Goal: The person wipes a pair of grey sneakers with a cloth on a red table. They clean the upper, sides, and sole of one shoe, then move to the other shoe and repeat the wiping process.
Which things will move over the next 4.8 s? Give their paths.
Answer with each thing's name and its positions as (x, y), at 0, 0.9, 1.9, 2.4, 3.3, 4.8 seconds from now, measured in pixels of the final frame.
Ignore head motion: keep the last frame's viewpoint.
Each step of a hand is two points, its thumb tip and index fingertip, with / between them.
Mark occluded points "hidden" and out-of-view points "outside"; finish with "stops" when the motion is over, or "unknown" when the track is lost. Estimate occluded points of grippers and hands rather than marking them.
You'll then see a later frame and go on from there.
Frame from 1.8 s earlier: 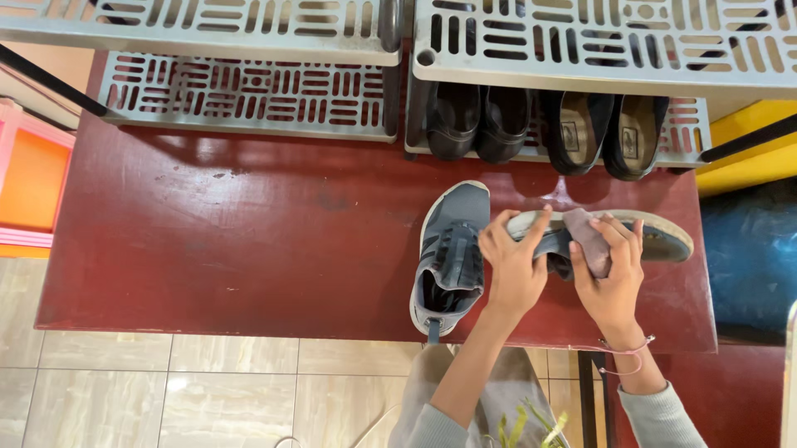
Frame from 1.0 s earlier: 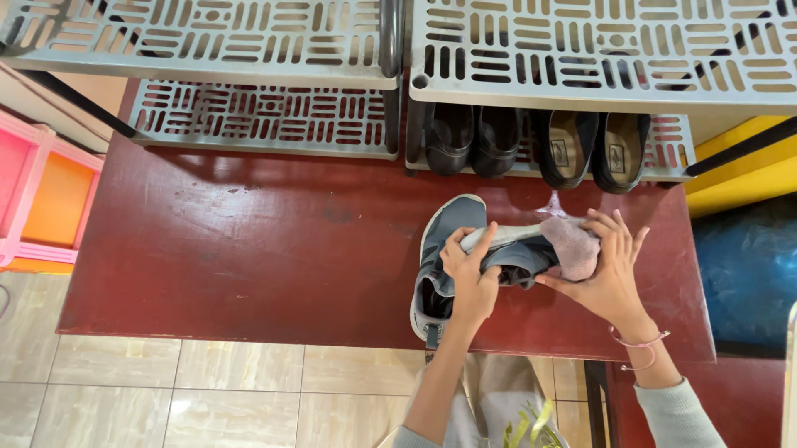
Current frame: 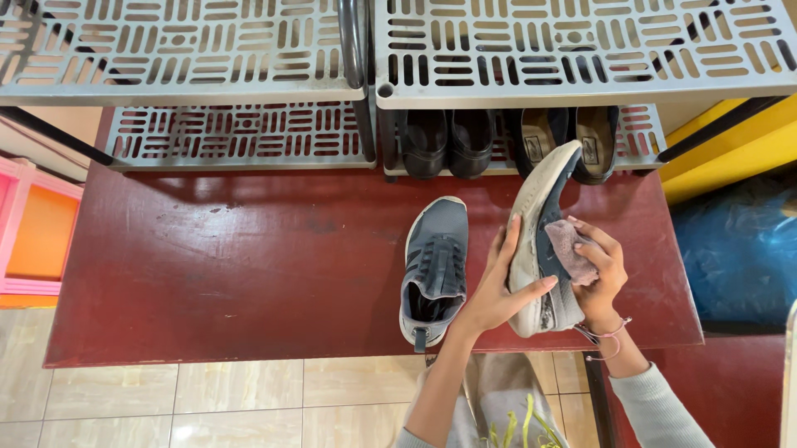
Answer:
grey sneaker with white sole: (545, 244) (523, 245) (504, 253) (525, 250) (525, 258) (525, 268)
mauve cleaning cloth: (570, 251) (541, 240) (531, 258) (553, 241) (544, 238) (532, 237)
left hand: (553, 287)/(514, 215) (528, 276)/(514, 228) (504, 271)/(495, 232) (530, 267)/(516, 226) (530, 280)/(513, 239) (516, 288)/(505, 248)
right hand: (554, 257)/(580, 245) (523, 253)/(543, 227) (542, 287)/(532, 261) (541, 260)/(545, 233) (539, 260)/(536, 238) (533, 260)/(521, 233)

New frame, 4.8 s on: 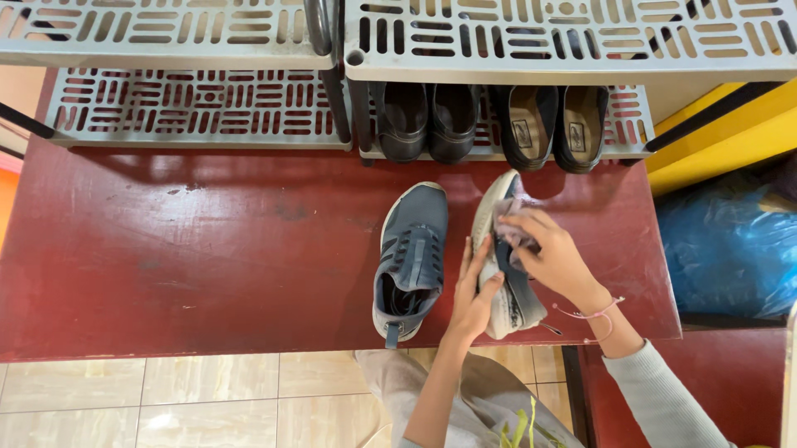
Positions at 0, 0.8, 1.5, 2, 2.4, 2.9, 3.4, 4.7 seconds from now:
grey sneaker with white sole: (507, 256) (501, 256) (515, 257) (530, 256) (537, 257) stops
mauve cleaning cloth: (514, 223) (514, 256) (566, 265) (586, 258) (586, 258) (584, 250) (610, 234) (447, 218)
left hand: (498, 277)/(487, 235) (495, 283)/(485, 236) (490, 284)/(486, 242) (497, 280)/(502, 245) (529, 271)/(522, 238) (462, 263)/(439, 232) (432, 280)/(427, 244) (411, 281)/(404, 223)
right hand: (515, 247)/(503, 219) (517, 271)/(507, 234) (569, 264)/(571, 221) (550, 272)/(542, 241) (583, 267)/(585, 239) (583, 275)/(586, 251) (610, 246)/(621, 228) (452, 234)/(456, 213)

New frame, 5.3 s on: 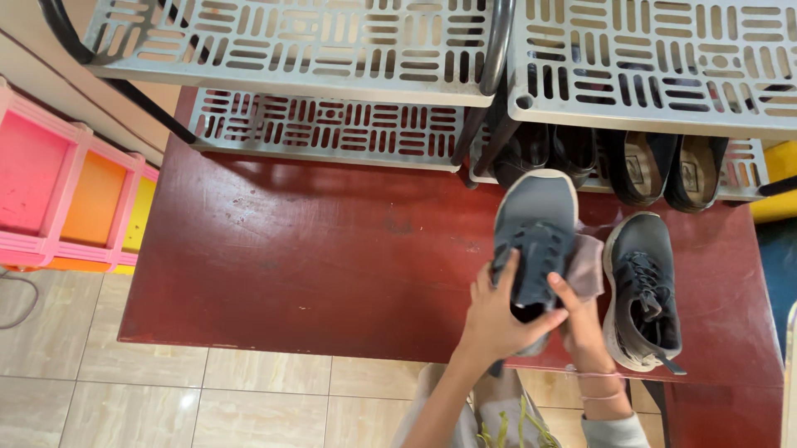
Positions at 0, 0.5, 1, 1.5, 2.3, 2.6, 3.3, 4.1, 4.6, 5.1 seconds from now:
grey sneaker with white sole: (533, 261) (532, 286) (547, 284) (538, 285) (541, 275) (552, 279) (544, 282) (540, 277) (544, 283) (533, 284)
mauve cleaning cloth: (585, 266) (594, 284) (568, 222) (573, 281) (587, 256) (577, 224) (555, 219) (548, 237) (552, 206) (530, 252)
left hand: (559, 320)/(511, 252) (529, 290)/(515, 243) (540, 291)/(529, 233) (526, 269)/(517, 220) (519, 253)/(511, 215) (529, 259)/(523, 219) (519, 261)/(512, 224) (513, 258)/(513, 219) (519, 261)/(514, 227) (502, 268)/(502, 229)
right hand: (555, 281)/(569, 251) (557, 296)/(566, 262) (561, 246)/(577, 221) (582, 307)/(566, 276) (595, 282)/(580, 255) (558, 251)/(572, 215) (565, 237)/(556, 205) (551, 251)/(540, 225) (552, 245)/(556, 194) (528, 281)/(526, 251)

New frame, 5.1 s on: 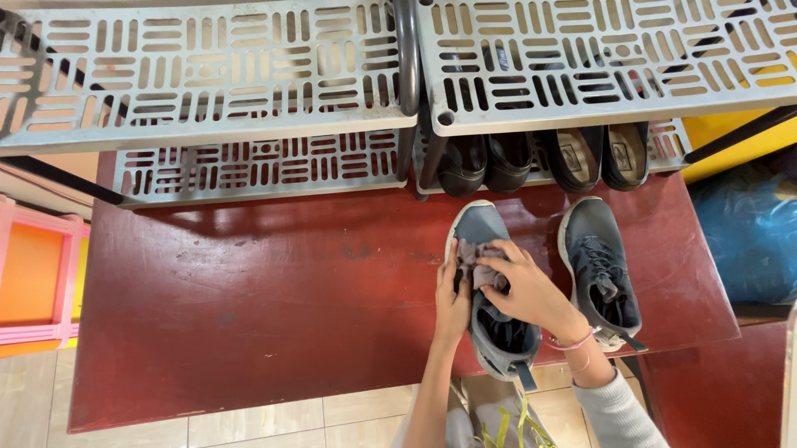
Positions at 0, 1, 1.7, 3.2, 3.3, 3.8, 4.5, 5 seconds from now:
mauve cleaning cloth: (481, 264) (493, 255) (498, 241) (481, 245) (483, 238) (486, 226) (494, 214) (471, 259)
left hand: (462, 279)/(455, 240) (475, 276)/(472, 241) (472, 271)/(468, 232) (472, 272)/(466, 244) (471, 272)/(464, 242) (468, 279)/(459, 245) (477, 278)/(470, 246) (458, 280)/(453, 246)
right hand: (487, 291)/(479, 261) (487, 267)/(494, 261) (484, 267)/(485, 234) (486, 264)/(473, 240) (491, 256)/(475, 233) (493, 244)/(485, 216) (503, 229)/(499, 202) (476, 281)/(464, 262)

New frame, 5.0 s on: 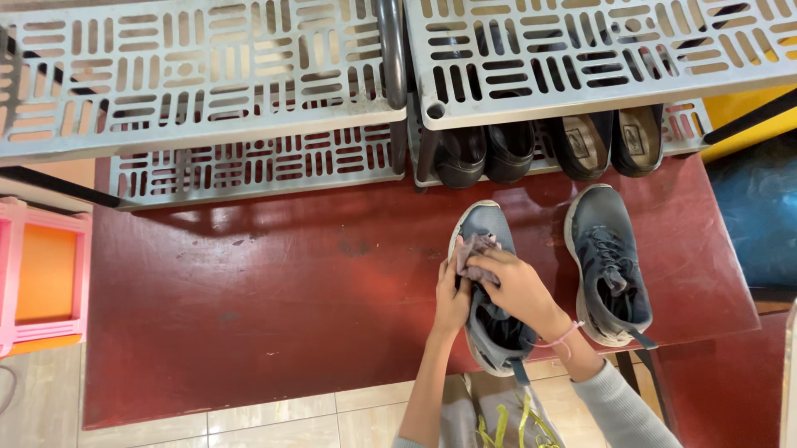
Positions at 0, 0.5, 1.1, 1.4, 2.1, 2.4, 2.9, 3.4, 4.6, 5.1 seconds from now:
grey sneaker with white sole: (492, 289) (516, 296) (520, 297) (527, 297) (516, 290) (516, 287) (526, 293) (527, 292) (508, 291) (506, 293)
mauve cleaning cloth: (477, 256) (502, 216) (513, 263) (517, 259) (508, 256) (515, 266) (520, 242) (514, 223) (496, 247) (488, 254)
left hand: (465, 277)/(460, 242) (487, 279)/(483, 246) (492, 285)/(486, 251) (500, 284)/(492, 252) (488, 279)/(481, 244) (490, 273)/(482, 241) (501, 277)/(492, 245) (500, 279)/(495, 247) (484, 276)/(482, 253) (481, 276)/(476, 255)
right hand: (482, 279)/(470, 260) (517, 230)/(513, 204) (508, 286)/(517, 276) (519, 279)/(506, 249) (513, 273)/(500, 243) (529, 286)/(505, 254) (523, 250)/(518, 221) (516, 238)/(519, 202) (500, 266)/(489, 238) (497, 271)/(482, 252)

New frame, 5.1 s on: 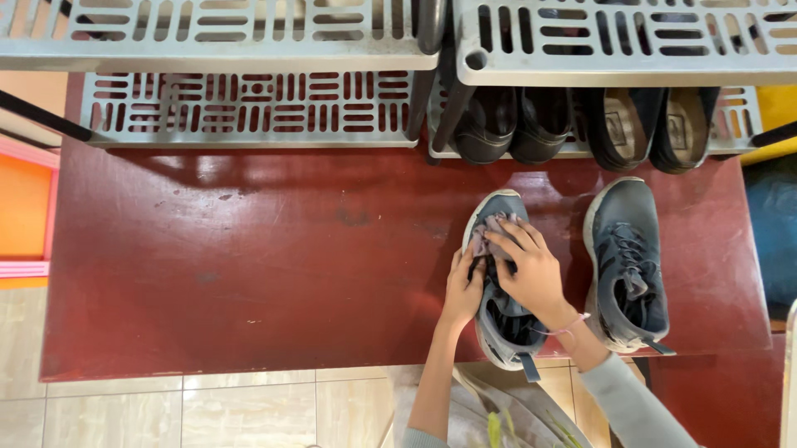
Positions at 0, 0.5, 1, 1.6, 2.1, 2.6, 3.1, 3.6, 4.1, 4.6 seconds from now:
grey sneaker with white sole: (506, 280) (508, 280) (507, 282) (496, 274) (477, 255) stops
mauve cleaning cloth: (494, 238) (511, 220) (514, 247) (518, 210) (525, 231) (505, 224) (515, 252) (531, 217) (520, 260) (495, 228)
left hand: (482, 260)/(479, 237) (483, 260)/(477, 229) (482, 262)/(483, 233) (526, 322)/(505, 250) (497, 294)/(473, 221) (503, 268)/(466, 230) stops
right hand: (501, 257)/(488, 235) (520, 236)/(506, 211) (518, 261)/(510, 241) (517, 222)/(525, 192) (517, 240)/(520, 211) (501, 243)/(504, 214) (517, 269)/(516, 245) (537, 231)/(538, 210) (533, 281)/(523, 256) (497, 249)/(499, 223)

